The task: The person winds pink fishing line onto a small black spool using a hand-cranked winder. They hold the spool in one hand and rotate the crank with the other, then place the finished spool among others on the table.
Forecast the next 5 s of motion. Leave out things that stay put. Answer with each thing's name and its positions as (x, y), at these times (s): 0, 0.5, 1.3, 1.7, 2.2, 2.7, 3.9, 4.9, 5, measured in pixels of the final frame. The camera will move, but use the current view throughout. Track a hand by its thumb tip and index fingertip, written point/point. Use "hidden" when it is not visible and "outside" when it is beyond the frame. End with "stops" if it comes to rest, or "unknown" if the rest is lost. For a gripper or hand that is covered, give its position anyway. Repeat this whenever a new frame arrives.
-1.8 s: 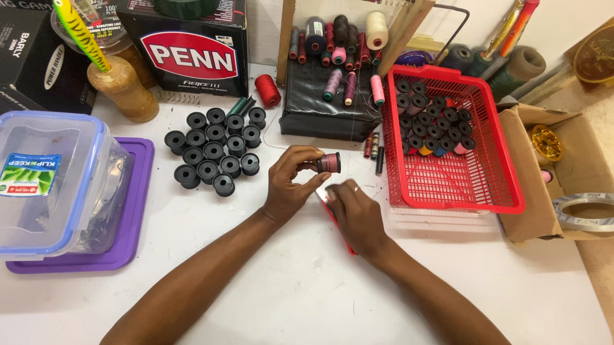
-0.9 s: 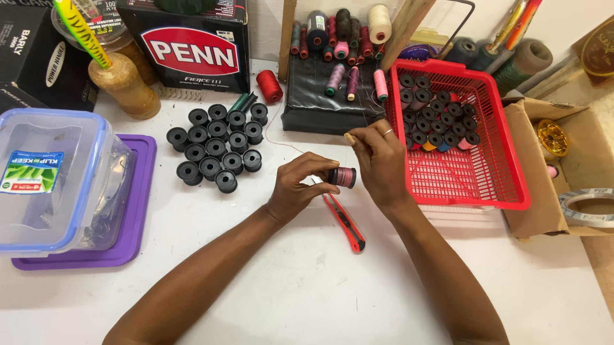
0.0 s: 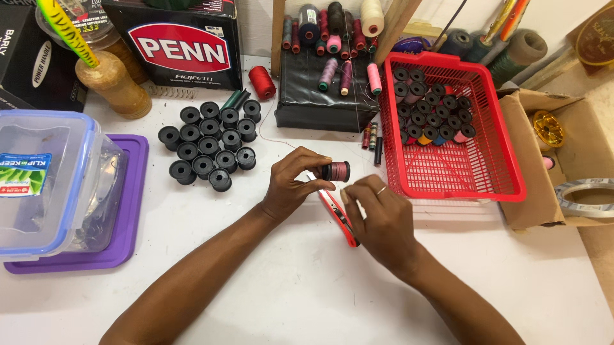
left hand: (335, 184)/(331, 159) (335, 186)/(331, 159) (332, 176)/(323, 156) (334, 181)/(326, 161) (331, 176)/(323, 157) (331, 175)/(323, 158) (331, 173)/(323, 158) stops
right hand: (346, 193)/(346, 195) (347, 132)/(349, 137) (345, 189)/(344, 189) (347, 137)/(350, 140) (332, 170)/(335, 173) (348, 189)/(348, 188) (340, 191)/(340, 190) (328, 182)/(329, 186) (327, 195)/(328, 197)

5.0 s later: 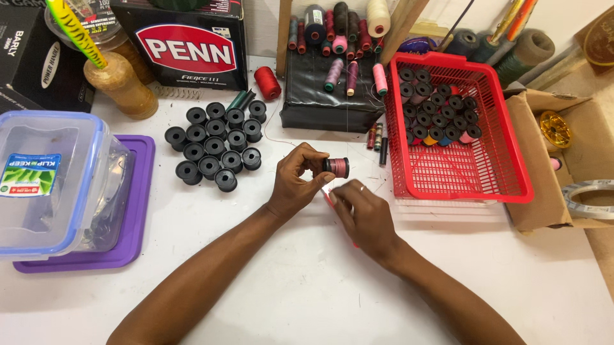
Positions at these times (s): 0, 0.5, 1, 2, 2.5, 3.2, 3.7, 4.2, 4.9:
right hand: (333, 196)/(333, 198) (363, 170)/(364, 174) (342, 129)/(343, 131) (347, 156)/(350, 157) (335, 150)/(335, 151) (352, 180)/(351, 180) (335, 145)/(337, 147) (334, 195)/(335, 195) (336, 134)/(337, 136)

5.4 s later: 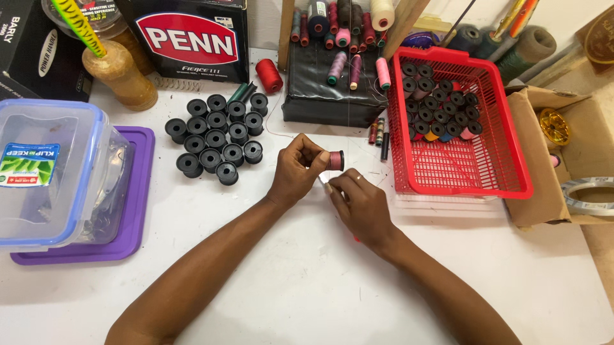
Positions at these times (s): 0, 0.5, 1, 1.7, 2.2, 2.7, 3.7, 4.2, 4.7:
small black spool with pink thread: (333, 160) (334, 165) (332, 162) (333, 165) (338, 166) (345, 161) (340, 153) (344, 162) (343, 161)
left hand: (326, 152)/(320, 154) (328, 155)/(321, 157) (325, 151)/(320, 155) (327, 153)/(321, 158) (335, 154)/(327, 158) (342, 165)/(335, 149) (334, 158)/(330, 143) (340, 168)/(335, 150) (340, 167)/(334, 149)
right hand: (330, 187)/(330, 187) (346, 150)/(349, 153) (331, 162)/(329, 160) (347, 150)/(349, 154) (348, 139)/(343, 148) (359, 133)/(353, 141) (333, 183)/(333, 185) (358, 142)/(358, 144) (337, 152)/(337, 151)

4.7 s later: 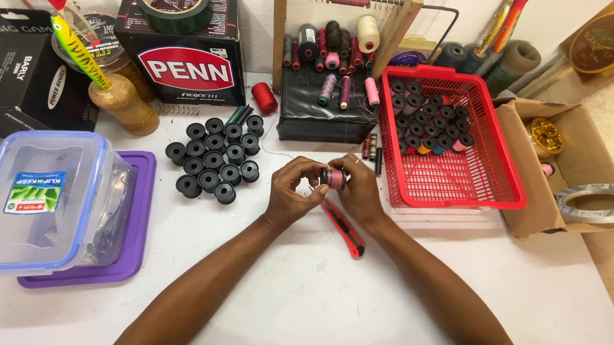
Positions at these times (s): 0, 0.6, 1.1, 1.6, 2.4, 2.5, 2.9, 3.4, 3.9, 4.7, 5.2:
right hand: (329, 170)/(329, 169) (346, 200)/(345, 199) (335, 142)/(337, 143) (326, 198)/(327, 201) (340, 134)/(342, 138) (338, 130)/(339, 134) (330, 189)/(329, 189) (352, 205)/(351, 204) (328, 152)/(329, 152) (351, 184)/(352, 189) (325, 162)/(326, 163)

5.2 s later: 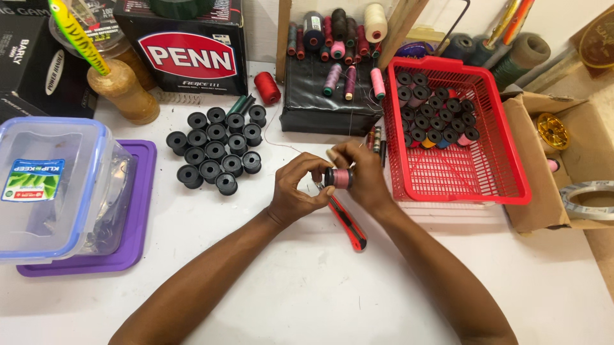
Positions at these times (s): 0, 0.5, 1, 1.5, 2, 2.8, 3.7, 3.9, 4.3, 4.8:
right hand: (329, 153)/(330, 154) (345, 216)/(347, 217) (346, 127)/(349, 133) (333, 191)/(330, 193) (361, 185)/(361, 188) (332, 195)/(330, 197) (330, 151)/(331, 153) (335, 191)/(331, 189) (354, 194)/(354, 193) (332, 156)/(329, 156)

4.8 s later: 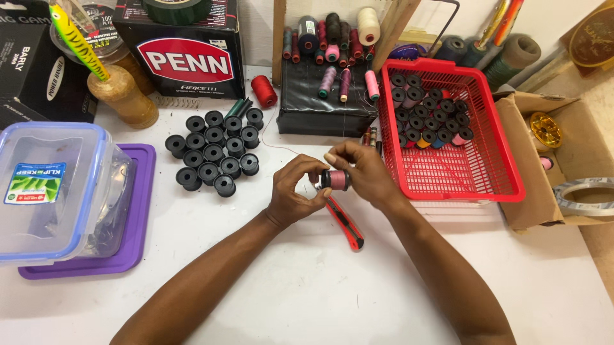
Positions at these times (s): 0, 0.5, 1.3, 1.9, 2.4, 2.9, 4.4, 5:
small black spool with pink thread: (335, 179) (337, 173) (338, 178) (337, 170) (340, 174) (341, 178) (329, 161) (332, 168)
left hand: (335, 188)/(327, 168) (333, 183)/(326, 163) (333, 185)/(330, 165) (332, 177)/(328, 160) (336, 183)/(330, 164) (337, 185)/(332, 164) (322, 164)/(319, 155) (327, 172)/(322, 161)
right hand: (327, 157)/(325, 157) (338, 213)/(336, 212) (328, 149)/(326, 153) (330, 194)/(328, 196) (346, 194)/(346, 196) (333, 145)/(332, 147) (328, 190)/(325, 192) (334, 133)/(334, 136)

